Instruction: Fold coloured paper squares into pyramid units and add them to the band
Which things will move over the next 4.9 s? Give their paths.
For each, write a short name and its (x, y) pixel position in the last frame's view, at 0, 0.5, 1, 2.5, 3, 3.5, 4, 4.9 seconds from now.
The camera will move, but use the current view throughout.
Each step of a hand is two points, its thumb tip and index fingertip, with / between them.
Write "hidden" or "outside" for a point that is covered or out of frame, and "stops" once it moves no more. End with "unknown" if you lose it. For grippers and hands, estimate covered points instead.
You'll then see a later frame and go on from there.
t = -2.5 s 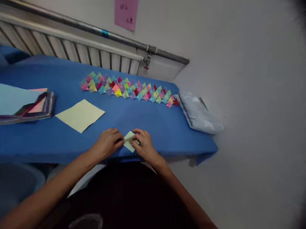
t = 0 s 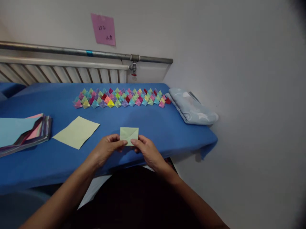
small folded light green paper: (129, 136) (133, 142) (131, 143) (130, 146) (130, 146) stops
left hand: (129, 141)/(123, 143) (132, 149)/(130, 152) (129, 141)/(123, 145) (125, 150)/(125, 151) (125, 145)/(122, 150) (125, 145)/(121, 150) (126, 145)/(121, 148) (122, 154)/(133, 149)
right hand: (131, 139)/(129, 139) (131, 142)/(130, 141) (130, 143)/(128, 141) (137, 149)/(136, 150) (137, 145)/(138, 148) (137, 145)/(139, 148) (138, 145)/(139, 148) (130, 156)/(127, 145)

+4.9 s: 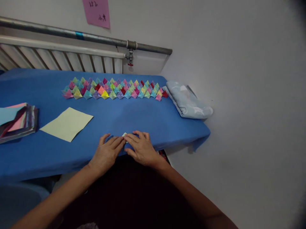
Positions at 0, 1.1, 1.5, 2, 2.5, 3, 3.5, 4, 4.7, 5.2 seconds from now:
small folded light green paper: (125, 136) (124, 137) (128, 138) (128, 137) (128, 133) (129, 124) (125, 122) (124, 121) (125, 124) (126, 127)
left hand: (116, 146)/(128, 142) (118, 145)/(128, 140) (126, 142)/(126, 141) (125, 139)/(125, 140) (123, 135)/(122, 138) (124, 129)/(125, 128) (121, 123)/(121, 123) (119, 121)/(121, 120) (122, 124)/(124, 118) (119, 127)/(125, 125)
right hand: (125, 148)/(122, 137) (127, 153)/(125, 137) (139, 149)/(140, 133) (140, 149)/(139, 133) (142, 148)/(139, 133) (128, 129)/(129, 129) (126, 123)/(125, 124) (127, 124)/(124, 122) (131, 127)/(126, 121) (132, 127)/(127, 123)

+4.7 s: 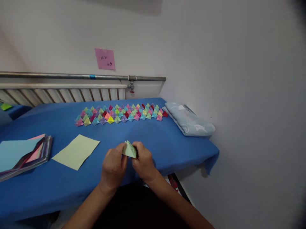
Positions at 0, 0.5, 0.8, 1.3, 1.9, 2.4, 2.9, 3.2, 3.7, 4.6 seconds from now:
small folded light green paper: (129, 149) (130, 152) (129, 154) (123, 156) (124, 160) (124, 161) (123, 161) (124, 161) (125, 163) (127, 163)
left hand: (126, 150)/(127, 143) (123, 153)/(129, 150) (122, 156)/(127, 152) (124, 155)/(119, 148) (122, 164)/(119, 155) (123, 164)/(120, 155) (124, 164)/(120, 155) (125, 164)/(122, 156) (126, 164)/(123, 157) (128, 158)/(125, 158)
right hand: (134, 152)/(129, 146) (136, 152)/(130, 149) (135, 154)/(130, 153) (133, 163)/(127, 159) (127, 162)/(126, 159) (127, 163)/(127, 162) (126, 161)/(127, 163) (127, 160)/(126, 162) (129, 159)/(128, 164) (132, 158)/(134, 164)

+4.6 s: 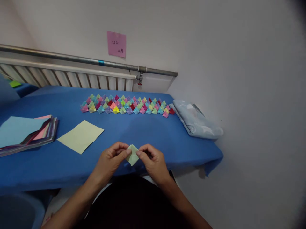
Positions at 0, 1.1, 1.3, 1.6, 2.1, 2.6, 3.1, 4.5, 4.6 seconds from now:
small folded light green paper: (132, 155) (128, 155) (127, 154) (126, 154) (127, 161) (130, 159) stops
left hand: (134, 149)/(130, 149) (129, 145)/(126, 148) (128, 144)/(125, 148) (129, 144)/(124, 149) (133, 150)/(128, 155) (122, 162)/(131, 161) (125, 165)/(130, 163) (127, 165)/(128, 162) (127, 164)/(128, 162)
right hand: (138, 150)/(138, 156) (129, 160)/(130, 164) (128, 158)/(130, 164) (129, 158)/(131, 166) (133, 162)/(126, 162) (132, 163)/(128, 161) (136, 165)/(133, 162) (133, 166)/(133, 163) (133, 166)/(133, 163)

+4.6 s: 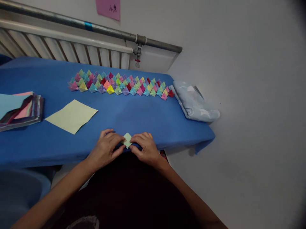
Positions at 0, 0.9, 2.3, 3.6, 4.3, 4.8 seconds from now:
left hand: (124, 144)/(125, 142) (122, 143)/(125, 141) (122, 141)/(126, 142) (124, 141)/(129, 140) (125, 137)/(125, 137) (124, 135)/(123, 138)
right hand: (130, 145)/(129, 143) (130, 145)/(129, 143) (131, 144)/(129, 143) (133, 140)/(131, 142) (134, 136)/(133, 141) (133, 136)/(134, 140)

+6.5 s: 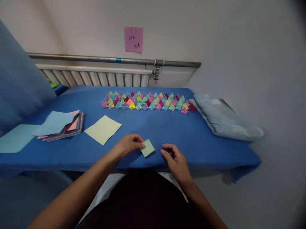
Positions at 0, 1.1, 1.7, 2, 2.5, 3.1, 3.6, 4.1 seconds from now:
small folded light green paper: (147, 148) (152, 150) (148, 156) (148, 154) (148, 155) (148, 156) (149, 155) (149, 153)
left hand: (145, 146)/(144, 147) (148, 147)/(150, 150) (143, 157)/(147, 157) (143, 157)/(145, 157) (142, 157)/(146, 157) (143, 157)/(149, 158) (142, 156)/(149, 156) (146, 157)/(149, 155)
right hand: (162, 150)/(162, 147) (153, 150)/(151, 149) (151, 161)/(149, 157) (153, 159)/(150, 157) (153, 161)/(149, 158) (153, 162)/(148, 158) (154, 159)/(151, 158) (153, 156)/(152, 158)

